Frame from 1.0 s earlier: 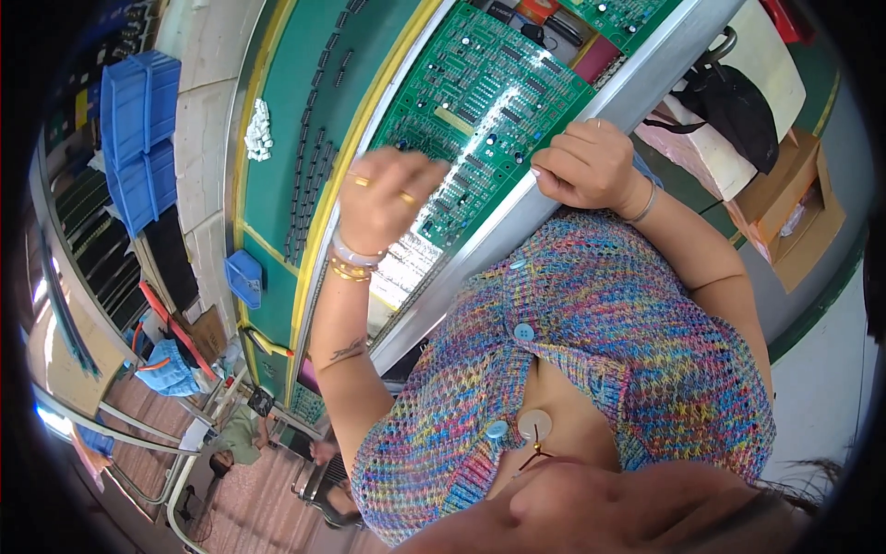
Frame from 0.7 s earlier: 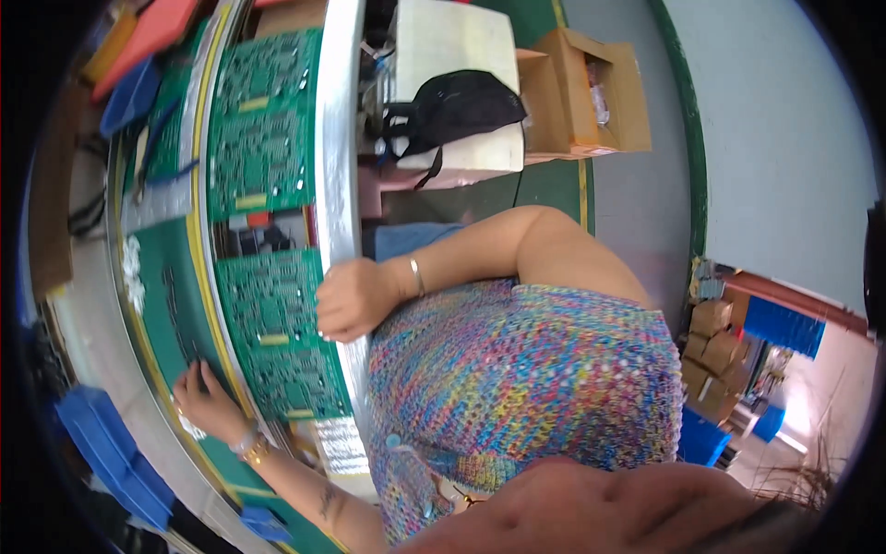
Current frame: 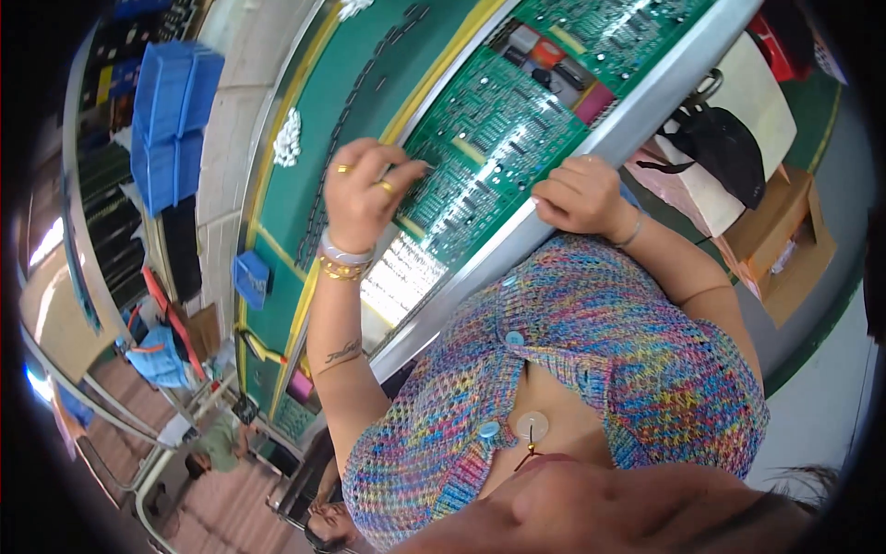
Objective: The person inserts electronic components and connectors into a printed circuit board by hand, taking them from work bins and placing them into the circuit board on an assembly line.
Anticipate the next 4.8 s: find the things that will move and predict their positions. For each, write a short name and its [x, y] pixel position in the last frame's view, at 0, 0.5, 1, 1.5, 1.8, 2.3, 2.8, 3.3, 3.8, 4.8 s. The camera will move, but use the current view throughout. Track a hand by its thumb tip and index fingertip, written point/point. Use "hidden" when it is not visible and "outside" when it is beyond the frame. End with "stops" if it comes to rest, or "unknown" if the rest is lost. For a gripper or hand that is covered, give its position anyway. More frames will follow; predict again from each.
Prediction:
small white connector: hidden hidden hidden hidden hidden outside [450, 40] [477, 76] stops
small white connector: hidden hidden hidden hidden hidden hidden hidden [333, 119] [396, 123] [451, 95]
left hand: [407, 176]/[418, 162] [430, 186]/[446, 172] [429, 188]/[445, 173] [437, 196]/[448, 174] [435, 171]/[433, 158] [306, 142]/[302, 138] [310, 120]/[307, 116] [330, 123]/[326, 113] [393, 134]/[389, 125] [450, 103]/[445, 101]
right hand: [537, 195]/[546, 197] [536, 190]/[546, 191] [540, 193]/[542, 194] [539, 189]/[545, 189] [441, 57]/[434, 46] outside [446, 40]/[433, 33] [480, 72]/[477, 67] outside outside

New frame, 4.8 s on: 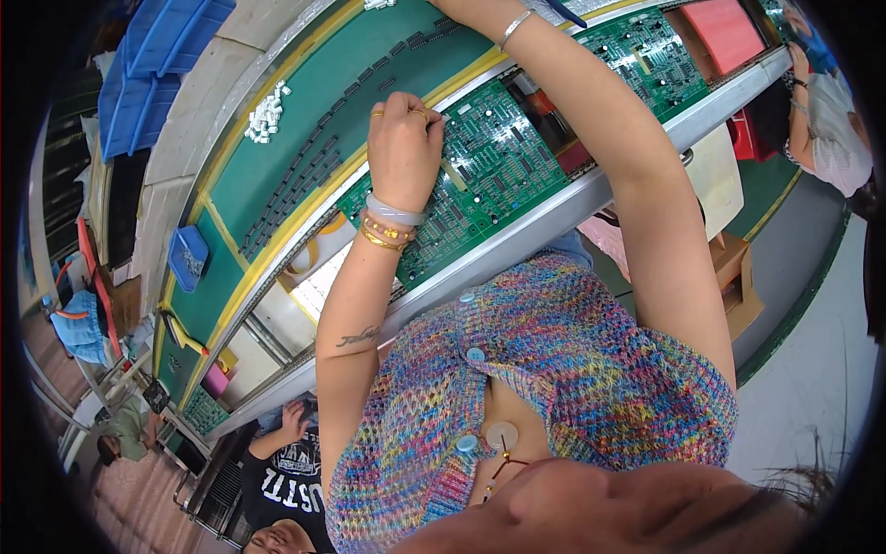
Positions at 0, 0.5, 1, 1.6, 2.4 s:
small white connector: hidden hidden hidden [390, 150] [384, 168]
left hand: [439, 125]/[436, 121] [442, 124]/[438, 121] [443, 129]/[441, 121] [298, 83]/[291, 80] [349, 167]/[343, 156]
right hand: outside outside outside [396, 149]/[399, 145] [392, 163]/[393, 157]

